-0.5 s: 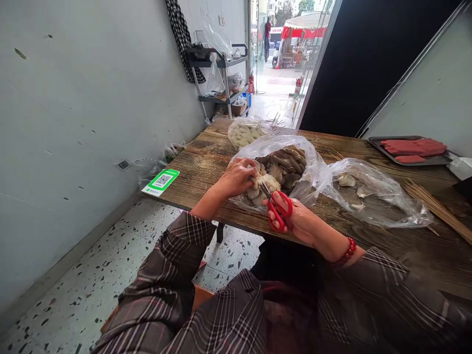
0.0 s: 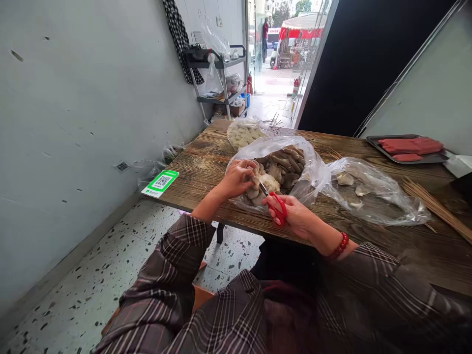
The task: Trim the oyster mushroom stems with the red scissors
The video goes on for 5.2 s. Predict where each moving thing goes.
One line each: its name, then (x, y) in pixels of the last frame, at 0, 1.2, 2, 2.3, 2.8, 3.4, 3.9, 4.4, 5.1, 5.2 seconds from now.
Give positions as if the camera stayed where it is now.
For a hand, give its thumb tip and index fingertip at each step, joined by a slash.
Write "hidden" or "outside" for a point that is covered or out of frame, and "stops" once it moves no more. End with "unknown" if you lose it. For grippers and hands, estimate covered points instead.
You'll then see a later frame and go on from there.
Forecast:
red-handled scissors: (273, 203) (364, 214) (365, 219) (331, 218) (275, 207) (270, 204) (269, 206) (308, 196) (329, 198) (330, 198)
oyster mushroom piece: (254, 176) (320, 175) hidden hidden hidden hidden hidden hidden hidden hidden
oyster mushroom piece: hidden hidden (252, 170) (249, 171) (251, 174) (253, 171) (254, 172) (252, 183) (312, 194) (312, 194)
left hand: (251, 184)/(253, 184) (318, 182)/(317, 179) (246, 176)/(253, 169) (245, 180)/(249, 175) (248, 180)/(250, 180) (256, 179)/(253, 177) (255, 179)/(251, 178) (260, 189)/(255, 181) (316, 205)/(306, 200) (316, 205)/(307, 203)
right hand: (264, 195)/(268, 208) (355, 207)/(352, 204) (353, 214)/(351, 209) (326, 217)/(316, 208) (269, 194)/(263, 206) (268, 190)/(258, 202) (260, 191)/(258, 203) (295, 203)/(293, 188) (314, 201)/(321, 187) (314, 201)/(323, 186)

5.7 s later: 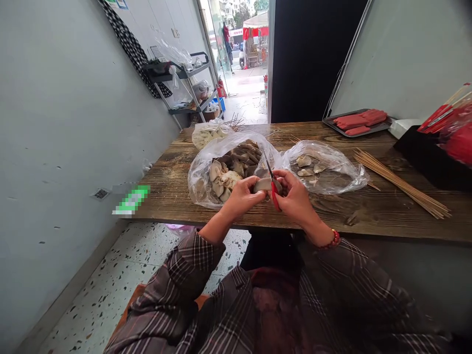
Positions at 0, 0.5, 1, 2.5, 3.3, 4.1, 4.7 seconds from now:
red-handled scissors: (274, 184) (289, 186) (333, 163) (288, 202) (263, 207) (231, 200) (225, 195)
oyster mushroom piece: (263, 185) (269, 185) (309, 165) hidden hidden hidden hidden
left hand: (265, 193)/(261, 194) (269, 187)/(263, 189) (307, 168)/(304, 162) (221, 197)/(220, 193) (213, 175)/(216, 166) (215, 180)/(220, 177) (217, 179)/(218, 179)
right hand: (267, 192)/(269, 175) (276, 188)/(282, 173) (323, 165)/(333, 153) (286, 199)/(277, 194) (256, 208)/(253, 200) (225, 187)/(219, 198) (225, 183)/(215, 192)

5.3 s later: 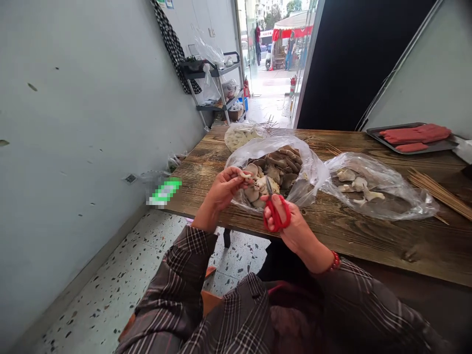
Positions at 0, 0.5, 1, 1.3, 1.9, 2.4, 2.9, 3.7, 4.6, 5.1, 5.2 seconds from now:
red-handled scissors: (274, 206) (319, 220) (342, 218) (334, 222) (325, 224) (311, 228) (276, 213) (262, 207) (260, 213) (320, 189) (324, 185)
oyster mushroom piece: (247, 178) (295, 168) hidden hidden hidden hidden hidden hidden hidden hidden hidden
large oyster mushroom cap: hidden hidden hidden hidden (247, 171) (251, 170) (246, 177) (241, 180) (237, 178) (276, 191) (292, 194)
left hand: (247, 178)/(242, 177) (304, 172)/(291, 169) (335, 158)/(326, 151) (251, 160)/(248, 158) (245, 165)/(248, 161) (248, 172)/(253, 164) (252, 180)/(247, 176) (248, 181)/(243, 178) (244, 177)/(238, 174) (280, 199)/(283, 176) (294, 202)/(297, 176)
right hand: (271, 194)/(261, 200) (322, 214)/(305, 210) (351, 207)/(327, 206) (339, 213)/(322, 210) (328, 215)/(315, 210) (311, 220)/(296, 215) (273, 200)/(262, 207) (261, 191)/(248, 204) (253, 197)/(247, 207) (301, 193)/(307, 170) (304, 196)/(312, 166)

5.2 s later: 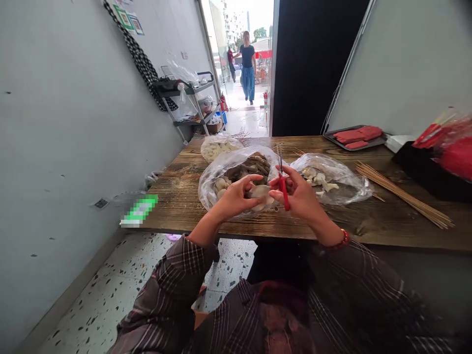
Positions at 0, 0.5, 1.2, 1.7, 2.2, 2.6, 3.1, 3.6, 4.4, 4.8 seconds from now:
red-handled scissors: (283, 184) (309, 184) (312, 187) (351, 173) (314, 182) (355, 204) (362, 200) (359, 201) (339, 164) (359, 152)
small clear plastic bag of mushroom pieces: (330, 179) (330, 179) (330, 179) (330, 179) (330, 179) (330, 179) (330, 179) (330, 179) (315, 175) (320, 166)
large oyster mushroom cap: (260, 195) (292, 186) (298, 187) (284, 171) (298, 185) (211, 132) (229, 132) (317, 169) hidden hidden
left hand: (262, 201)/(263, 180) (299, 194)/(293, 186) (301, 195)/(299, 195) (296, 170)/(285, 171) (315, 195)/(303, 190) (210, 125)/(207, 128) (230, 128)/(228, 128) (320, 165)/(321, 163) (299, 164)/(300, 152) (296, 146)/(295, 145)
right hand: (268, 195)/(274, 169) (296, 192)/(297, 169) (304, 198)/(298, 176) (334, 173)/(337, 166) (306, 185)/(308, 167) (342, 200)/(346, 193) (351, 197)/(354, 192) (349, 197)/(351, 190) (338, 170)/(341, 160) (353, 152)/(359, 144)

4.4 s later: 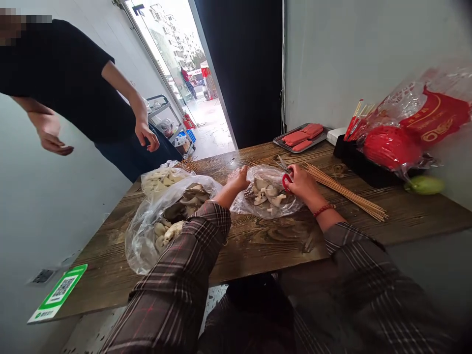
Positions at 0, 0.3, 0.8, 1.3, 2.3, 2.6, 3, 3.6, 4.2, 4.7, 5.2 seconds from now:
red-handled scissors: (286, 176) (297, 162) (302, 166) (286, 193) (274, 231) (272, 229) (271, 232) stops
left hand: (249, 184)/(249, 171) (240, 167)/(241, 165) (271, 217)/(273, 208) (265, 241)/(266, 227) (174, 258)/(171, 245) (170, 258)/(167, 253) (170, 254)/(170, 250) (173, 246)/(173, 233) (174, 247)/(172, 241) (175, 243)/(170, 242) (178, 239)/(172, 237)
right hand: (285, 182)/(287, 171) (292, 163)/(295, 154) (292, 170)/(300, 156) (275, 197)/(281, 180) (260, 235)/(270, 217) (259, 234)/(269, 216) (259, 235)/(267, 218) (260, 235)/(268, 218) (261, 234)/(268, 218) (259, 239)/(266, 220) (259, 238)/(266, 220)

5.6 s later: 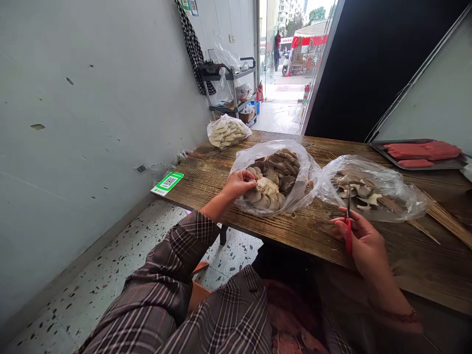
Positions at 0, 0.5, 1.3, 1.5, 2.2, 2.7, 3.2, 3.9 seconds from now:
red-handled scissors: (348, 223) (274, 201) (264, 195) (265, 196) (266, 196) (275, 196) (276, 199) (290, 199)
left hand: (258, 185)/(254, 180) (257, 183)/(251, 182) (256, 182)/(250, 181) (255, 182)/(249, 182) (253, 183)/(247, 182) (251, 184)/(244, 185) (256, 187)/(252, 183) (253, 180)/(250, 177)
right hand: (336, 220)/(338, 209) (261, 197)/(268, 211) (255, 186)/(255, 198) (255, 189)/(256, 201) (254, 186)/(257, 200) (261, 187)/(261, 199) (265, 187)/(262, 199) (285, 190)/(277, 195)

